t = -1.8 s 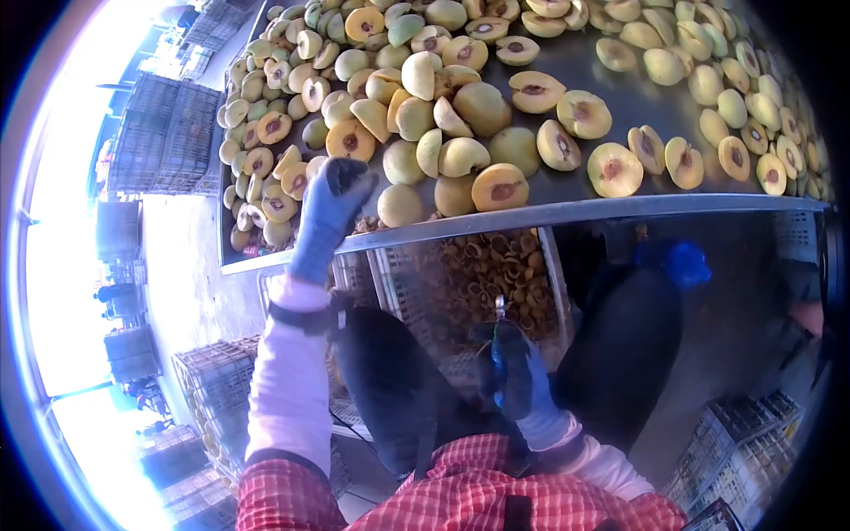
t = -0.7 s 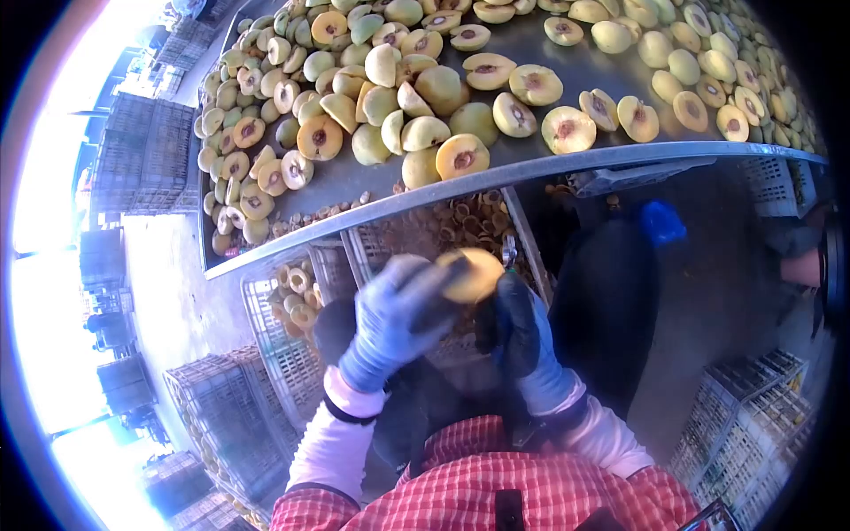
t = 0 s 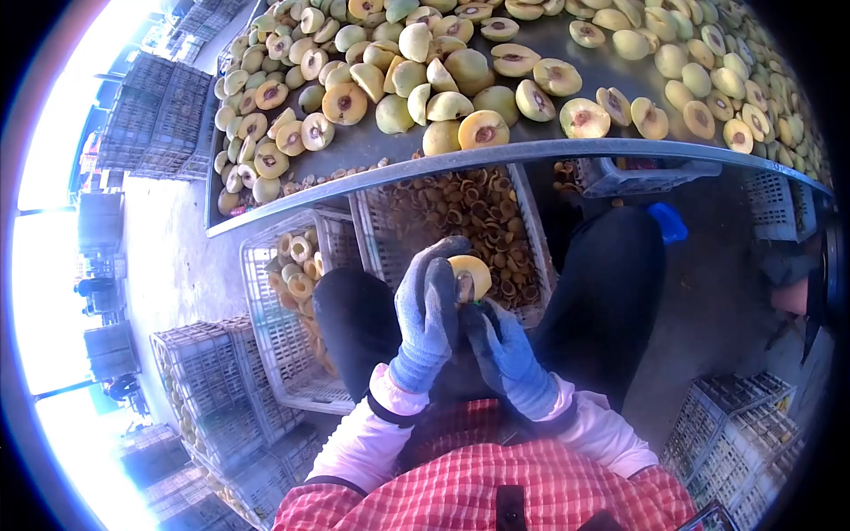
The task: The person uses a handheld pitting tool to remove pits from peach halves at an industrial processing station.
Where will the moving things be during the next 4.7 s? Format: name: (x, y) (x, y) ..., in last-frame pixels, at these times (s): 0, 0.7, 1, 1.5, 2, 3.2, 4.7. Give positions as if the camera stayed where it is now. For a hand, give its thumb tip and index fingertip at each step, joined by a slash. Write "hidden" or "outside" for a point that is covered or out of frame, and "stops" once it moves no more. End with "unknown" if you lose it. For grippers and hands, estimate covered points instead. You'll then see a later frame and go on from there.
pitting tool with blue-green handle: (474, 305) (461, 313) (439, 298) (449, 259) (458, 302) (489, 272) (504, 277)
orange-yellow peach half: (344, 104) (344, 104) (344, 104) (402, 222) (436, 270) hidden hidden
yellow peach half: (316, 131) (316, 131) (316, 131) (316, 131) (316, 131) (316, 131) (415, 265)
left hand: (441, 265)/(453, 243) (288, 274)/(268, 269) (319, 129)/(291, 120) (404, 213)/(401, 194) (429, 256)/(437, 243) (296, 218)/(274, 201) (401, 259)/(396, 240)
right hand: (467, 317)/(465, 312) (474, 304)/(448, 328) (441, 300)/(429, 313) (437, 272)/(449, 272) (449, 315)/(451, 302) (475, 290)/(476, 279) (479, 299)/(481, 273)

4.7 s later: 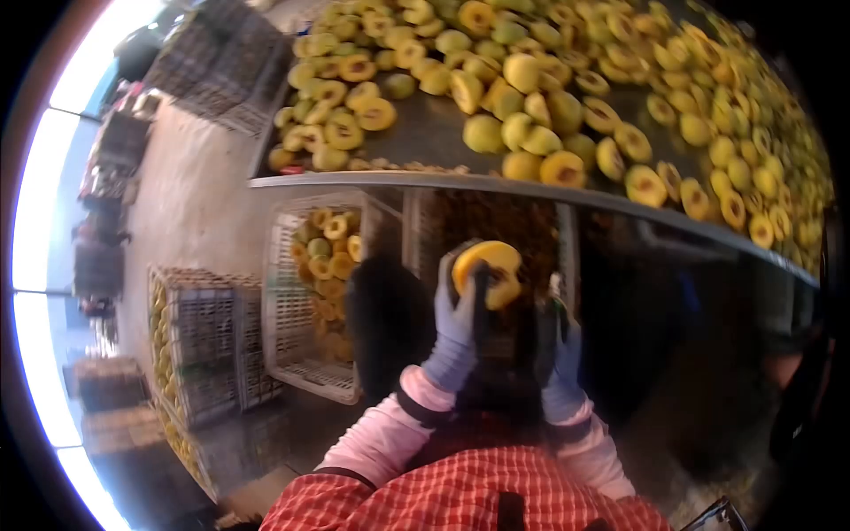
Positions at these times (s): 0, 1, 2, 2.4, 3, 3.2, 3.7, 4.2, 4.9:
pitting tool with blue-green handle: (556, 303) (540, 308) (501, 320) (512, 299) (565, 282) (565, 290) (528, 332) (526, 313) (523, 336)
yellow peach half: (487, 272) (521, 281) hidden hidden hidden hidden hidden hidden hidden
pale yellow peach half: (343, 130) (343, 130) (343, 130) (395, 164) (547, 282) (533, 288) (532, 293) (513, 296) (523, 301)
left hand: (482, 264)/(476, 245) (545, 282)/(537, 256) (334, 226)/(315, 211) (393, 127)/(376, 99) (557, 308)/(555, 257) (532, 289)/(527, 255) (518, 282)/(524, 269) (525, 297)/(511, 270) (529, 297)/(526, 274)
right hand: (531, 317)/(537, 295) (534, 318)/(515, 343) (505, 328)/(485, 328) (509, 314)/(486, 309) (550, 294)/(545, 282) (541, 301)/(542, 283) (511, 339)/(526, 318) (527, 326)/(518, 325) (534, 334)/(510, 365)

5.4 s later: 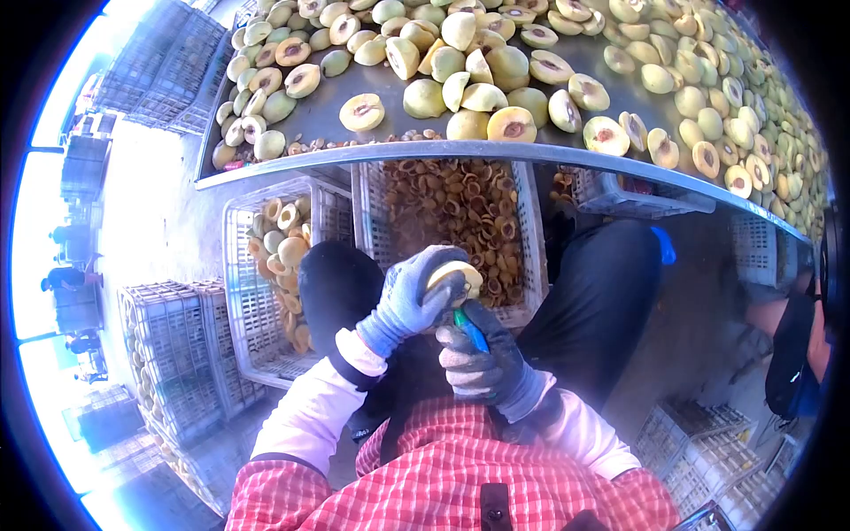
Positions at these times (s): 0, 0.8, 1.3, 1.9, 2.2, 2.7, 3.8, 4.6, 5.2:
pitting tool with blue-green handle: (461, 319) (438, 299) (470, 244) (483, 269) (498, 277) (480, 292) (478, 306) (450, 284) (465, 254)
orange-yellow peach half: (361, 112) (361, 112) (452, 209) (456, 256) (454, 254) (466, 260) (474, 268) hidden hidden
pale green-yellow peach half: (270, 145) (270, 145) (270, 145) (270, 145) (270, 145) (270, 145) (270, 145) (265, 140) (445, 226)
left hand: (458, 278)/(459, 256) (345, 113)/(313, 107) (440, 194)/(450, 186) (465, 255)/(451, 228) (443, 238)/(447, 221) (457, 246)/(456, 228) (473, 251)/(486, 247) (275, 138)/(252, 133) (433, 201)/(454, 196)
right hand: (471, 303)/(468, 343) (452, 291)/(433, 324) (460, 247)/(462, 254) (471, 276)/(484, 258) (478, 288)/(485, 289) (470, 301)/(470, 294) (493, 290)/(476, 325) (457, 278)/(440, 308) (454, 260)/(459, 254)

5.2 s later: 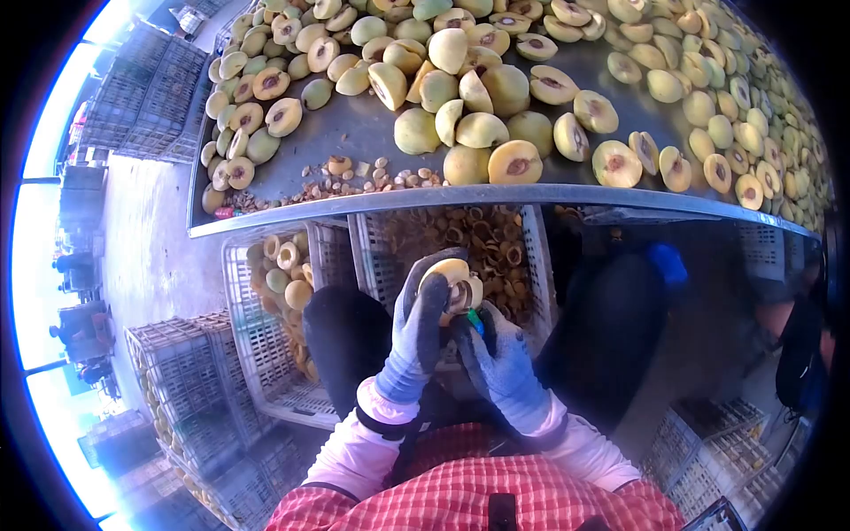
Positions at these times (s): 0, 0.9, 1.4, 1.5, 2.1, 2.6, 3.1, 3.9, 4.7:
pitting tool with blue-green handle: (471, 316) (519, 346) (501, 354) (503, 353) (513, 358) (500, 350) (511, 364) (489, 373) (514, 339)
pale green-yellow peach half: (449, 287) (457, 317) (483, 324) (486, 322) (494, 329) (485, 331) (501, 335) hidden hidden
orange-yellow peach half: (514, 165) (514, 165) (514, 165) (514, 165) (514, 165) (514, 165) (514, 165) (514, 165) (456, 135)
left hand: (433, 274)/(456, 257) (438, 308)/(454, 295) (473, 317)/(481, 300) (477, 316)/(483, 302) (504, 327)/(503, 312) (487, 331)/(481, 304) (499, 329)/(502, 309) (273, 313)/(259, 308) (476, 147)/(439, 113)
right hand: (460, 325)/(465, 314) (493, 357)/(507, 354) (490, 366)/(496, 345) (489, 368)/(495, 350) (504, 374)/(488, 375) (494, 354)/(479, 353) (509, 367)/(493, 367) (500, 361)/(481, 401) (519, 337)/(495, 362)

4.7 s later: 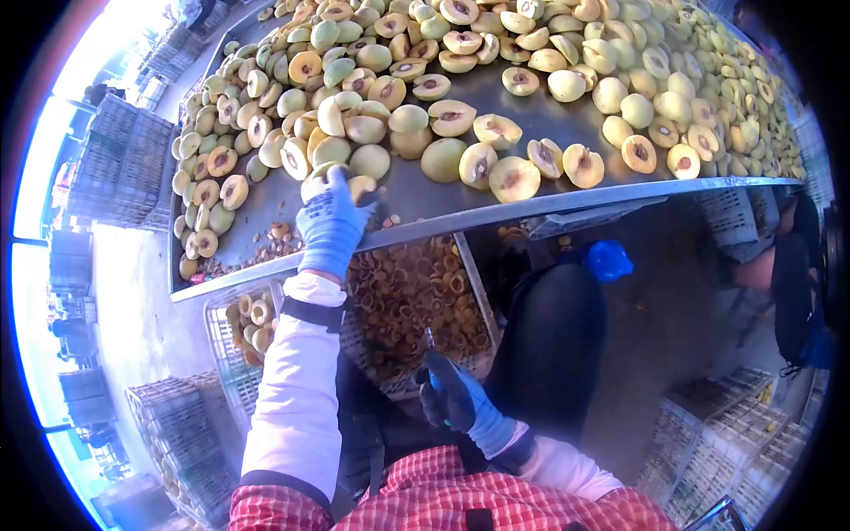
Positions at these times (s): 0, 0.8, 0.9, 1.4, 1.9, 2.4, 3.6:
pitting tool with blue-green handle: (433, 358) (457, 350) (435, 377) (426, 385) (420, 403) (398, 379) (436, 361)
orange-yellow peach half: (359, 190) (415, 352) (413, 357) (407, 363) (417, 367) hidden hidden
yellow-green peach half: (331, 263) (331, 263) (331, 263) (331, 263) (331, 263) (331, 263) (408, 350)
left hand: (377, 197)/(342, 174) (418, 353)/(421, 321) (420, 358)/(416, 326) (390, 353)/(403, 335) (391, 349)/(416, 351) (298, 251)/(276, 247) (413, 330)/(417, 302)
right hand: (435, 356)/(421, 381) (439, 360)/(449, 343) (420, 383)/(431, 368) (418, 398)/(424, 381) (432, 382)/(429, 424) (409, 367)/(391, 398) (424, 380)/(419, 370)

